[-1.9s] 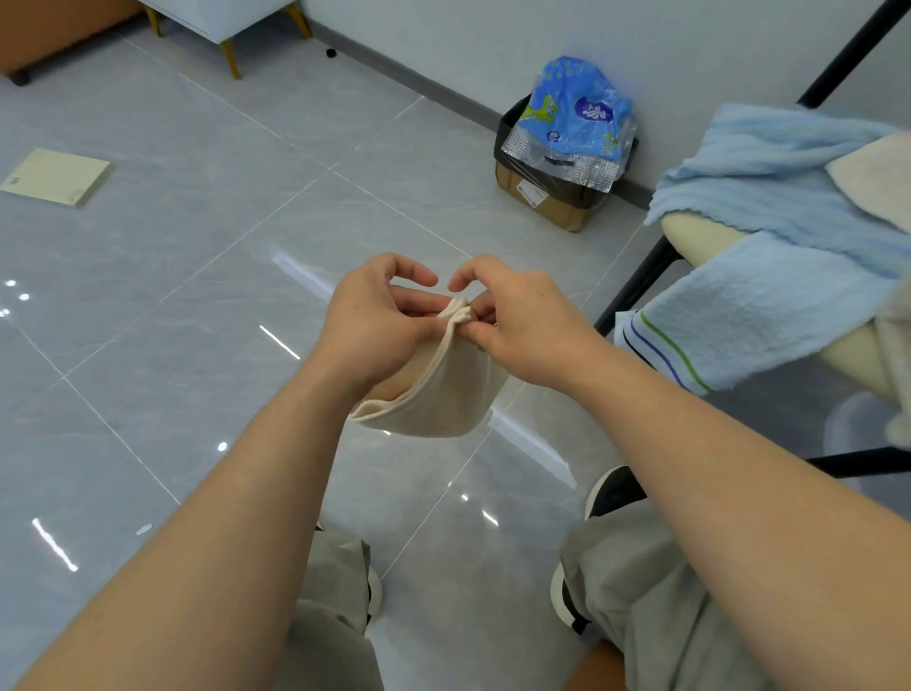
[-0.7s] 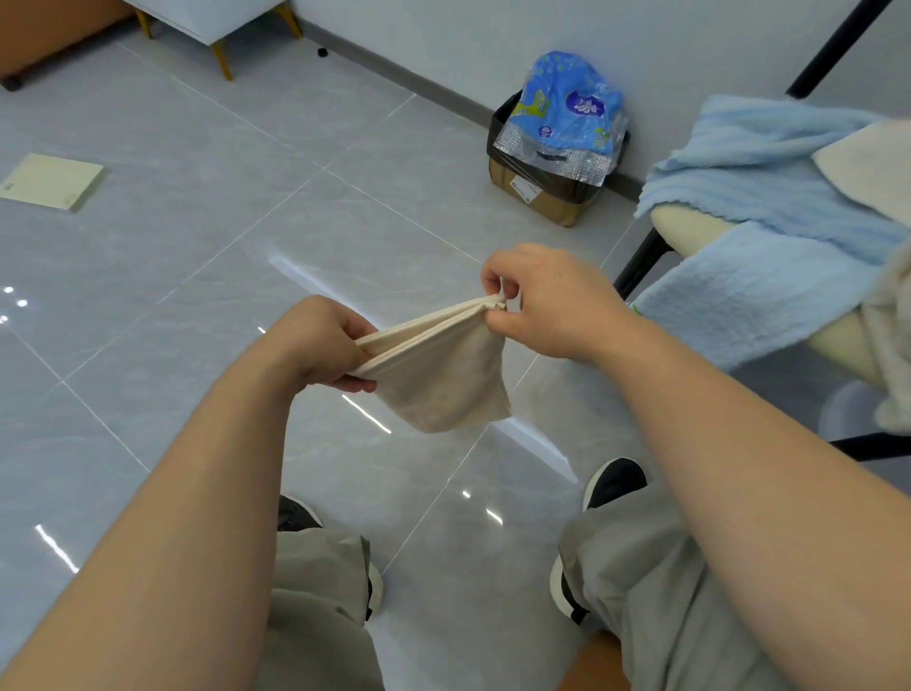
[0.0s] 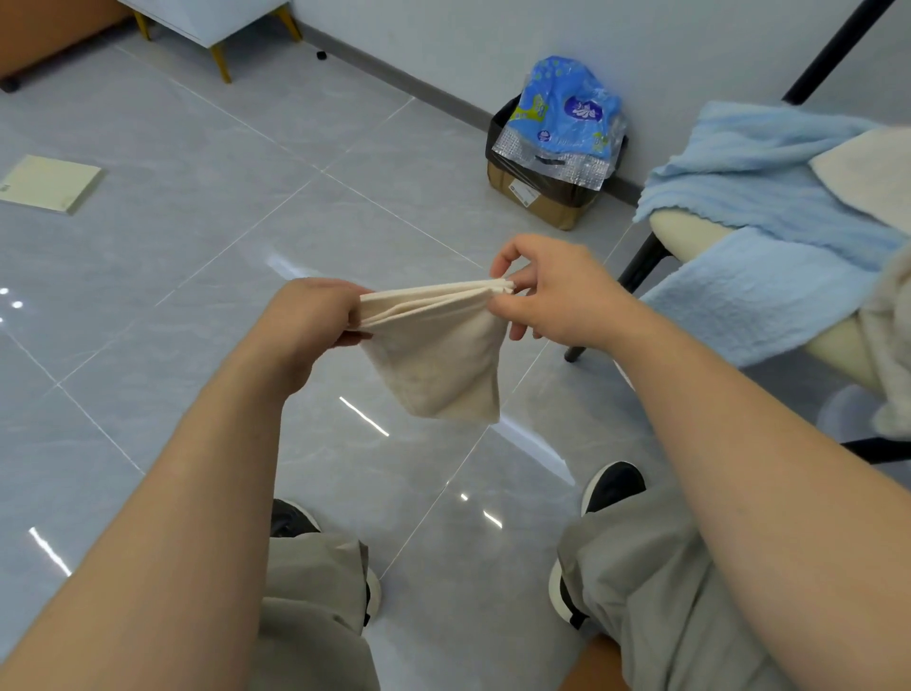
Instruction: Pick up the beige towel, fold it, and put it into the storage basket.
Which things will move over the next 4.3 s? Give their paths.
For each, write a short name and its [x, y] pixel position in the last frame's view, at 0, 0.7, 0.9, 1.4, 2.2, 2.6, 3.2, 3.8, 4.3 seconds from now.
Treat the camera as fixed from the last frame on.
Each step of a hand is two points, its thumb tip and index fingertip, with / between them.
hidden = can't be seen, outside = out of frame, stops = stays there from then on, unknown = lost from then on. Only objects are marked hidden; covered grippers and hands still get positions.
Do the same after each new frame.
beige towel with red print: [438, 349] [469, 383] [463, 378] [461, 373] [418, 341] [405, 344] [449, 388] [445, 356] [433, 351]
left hand: [350, 322]/[389, 308] [451, 345]/[445, 335] [451, 326]/[454, 324] [464, 283]/[454, 295] [386, 231]/[344, 261] [328, 247]/[290, 264] [498, 353]/[464, 324] [414, 332]/[425, 313] [406, 326]/[418, 311]
right hand: [497, 300]/[497, 282] [472, 323]/[469, 314] [476, 325]/[474, 306] [469, 320]/[483, 323] [496, 347]/[505, 347] [506, 368]/[514, 363] [470, 326]/[476, 309] [480, 303]/[486, 294] [479, 326]/[479, 327]

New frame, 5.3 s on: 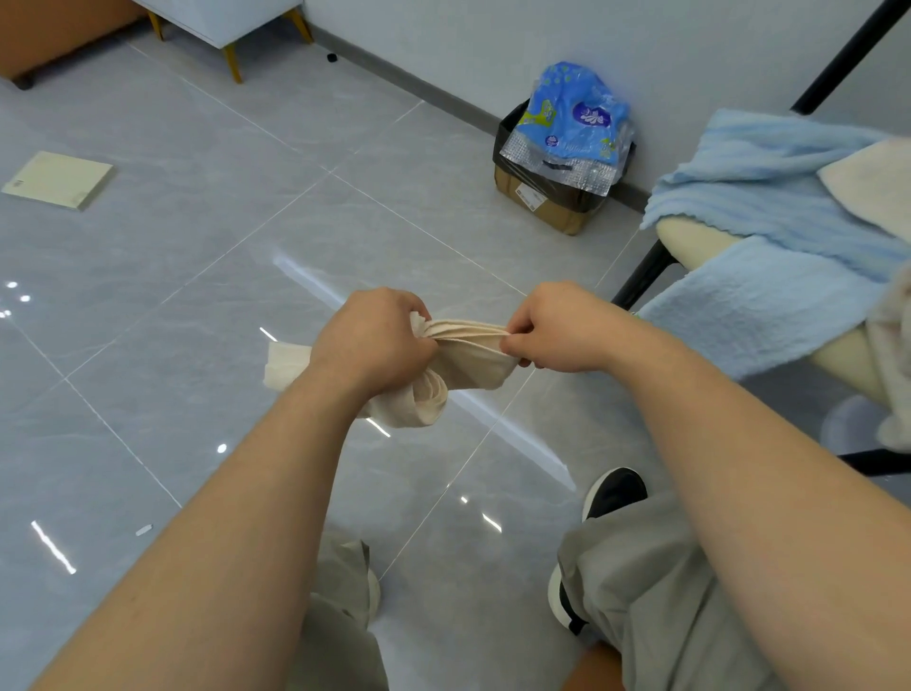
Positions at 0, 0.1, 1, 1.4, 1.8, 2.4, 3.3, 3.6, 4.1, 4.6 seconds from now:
beige towel with red print: [448, 363] [450, 363] [419, 363] [451, 385] [435, 362] [452, 377] [447, 265] [469, 342] [468, 324] [451, 362]
left hand: [422, 336]/[430, 320] [431, 339]/[428, 329] [330, 268]/[299, 284] [347, 374]/[329, 374] [305, 331]/[309, 346] [306, 397]/[306, 386] [232, 185]/[229, 213] [326, 283]/[295, 274] [353, 291]/[330, 257] [410, 325]/[401, 270]
right hand: [511, 340]/[525, 366] [525, 332]/[540, 351] [603, 350]/[589, 350] [609, 323]/[611, 312] [573, 325]/[582, 309] [579, 352]/[604, 331] [657, 151]/[660, 156] [599, 221]/[624, 224] [578, 242]/[575, 211] [476, 321]/[478, 239]

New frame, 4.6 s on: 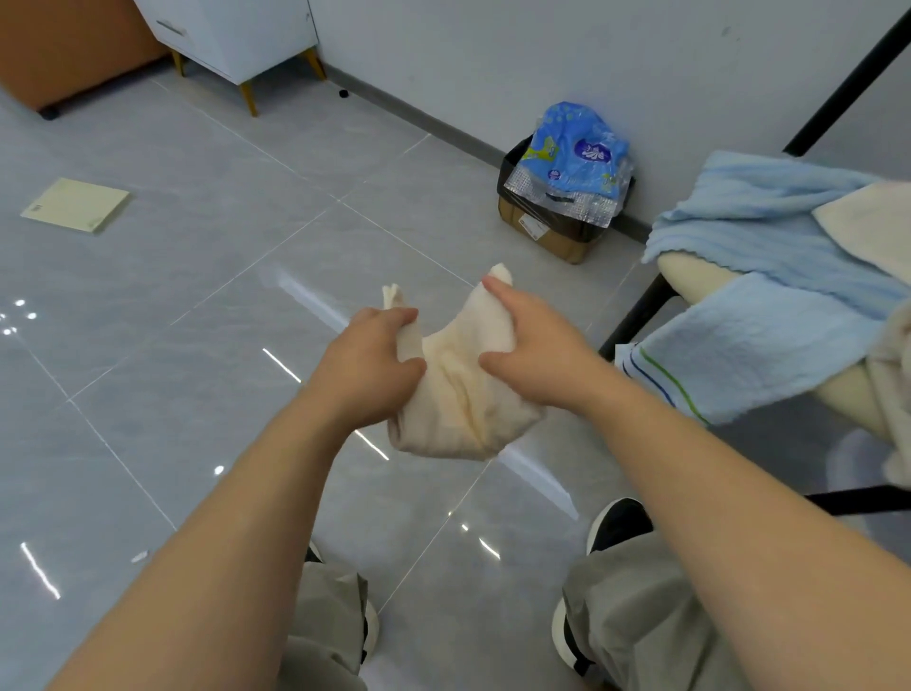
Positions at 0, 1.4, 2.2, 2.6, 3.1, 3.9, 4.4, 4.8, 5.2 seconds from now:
beige towel with red print: [458, 392] [477, 406] [453, 202] hidden hidden outside outside outside outside
left hand: [418, 355]/[411, 301] [447, 374]/[491, 320] [436, 172]/[432, 152] unknown
right hand: [484, 352]/[486, 272] [502, 399]/[499, 387] [483, 235]/[498, 232] unknown

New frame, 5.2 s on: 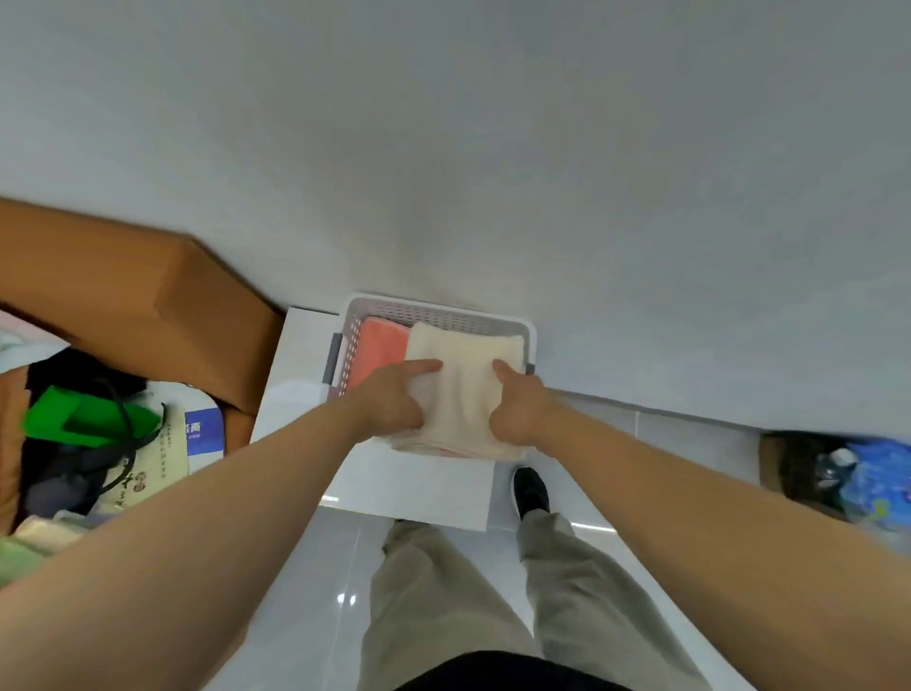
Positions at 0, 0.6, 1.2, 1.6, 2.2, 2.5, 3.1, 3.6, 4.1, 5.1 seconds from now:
left hand: [417, 417]/[441, 364] [425, 405]/[435, 366] [420, 394]/[434, 347] [420, 419]/[427, 371] [895, 656]/[874, 619] outside outside outside outside outside
right hand: [492, 413]/[499, 357] [480, 420]/[487, 365] [489, 400]/[494, 359] [489, 411]/[496, 377] outside outside outside outside outside outside

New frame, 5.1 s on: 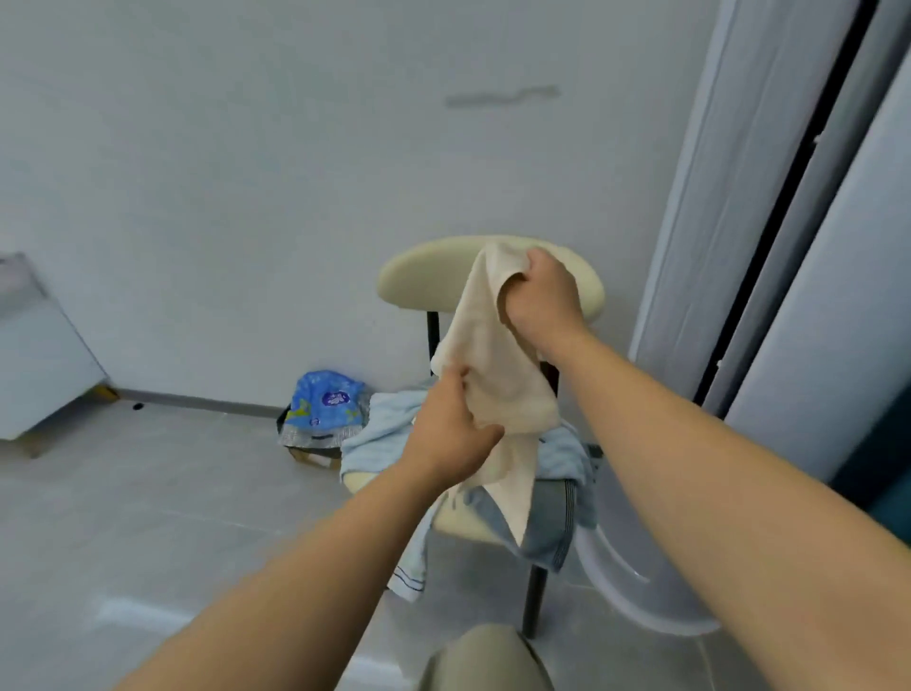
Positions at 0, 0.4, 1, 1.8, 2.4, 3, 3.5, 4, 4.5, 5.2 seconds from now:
beige towel with red lettering: [498, 378] [486, 370] [387, 454] [372, 445] [320, 465] [342, 573] [304, 588] [318, 572] [262, 631] [292, 653]
left hand: [500, 428]/[466, 367] [471, 249]/[409, 241] [147, 456]/[223, 391] [287, 518]/[319, 483] [102, 478]/[151, 458] [311, 490]/[319, 493] [284, 520]/[253, 533] [215, 564]/[267, 528] [142, 630]/[153, 633] [198, 662]/[186, 660]
right hand: [507, 257]/[524, 282] [401, 131]/[417, 131] [448, 258]/[462, 239] [349, 248]/[319, 252] [301, 344]/[300, 342] [220, 373]/[239, 399] [344, 431]/[361, 427] [365, 402]/[352, 405] [360, 493]/[359, 489] [388, 536]/[395, 534]

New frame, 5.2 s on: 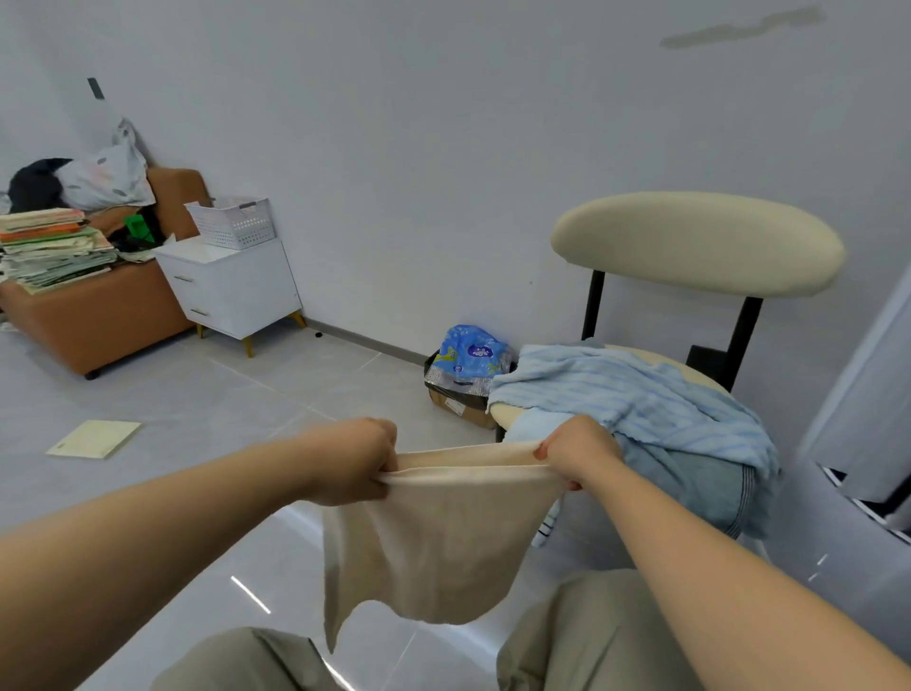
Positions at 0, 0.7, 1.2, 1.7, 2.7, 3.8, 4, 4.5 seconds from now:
beige towel with red lettering: [438, 530] [419, 530] [435, 543] [443, 535] [440, 540] [407, 517] [391, 531] [439, 558]
left hand: [385, 487]/[375, 484] [353, 470]/[328, 473] [348, 470]/[330, 475] [373, 450]/[341, 480] [339, 461]/[342, 457] [374, 397]/[363, 393] [415, 413]/[390, 408] [433, 471]/[420, 438]
right hand: [543, 452]/[549, 454] [564, 467]/[524, 479] [576, 468]/[571, 472] [583, 477]/[579, 480] [571, 494]/[584, 507] [512, 512]/[524, 504] [442, 440]/[445, 414] [436, 416]/[434, 417]

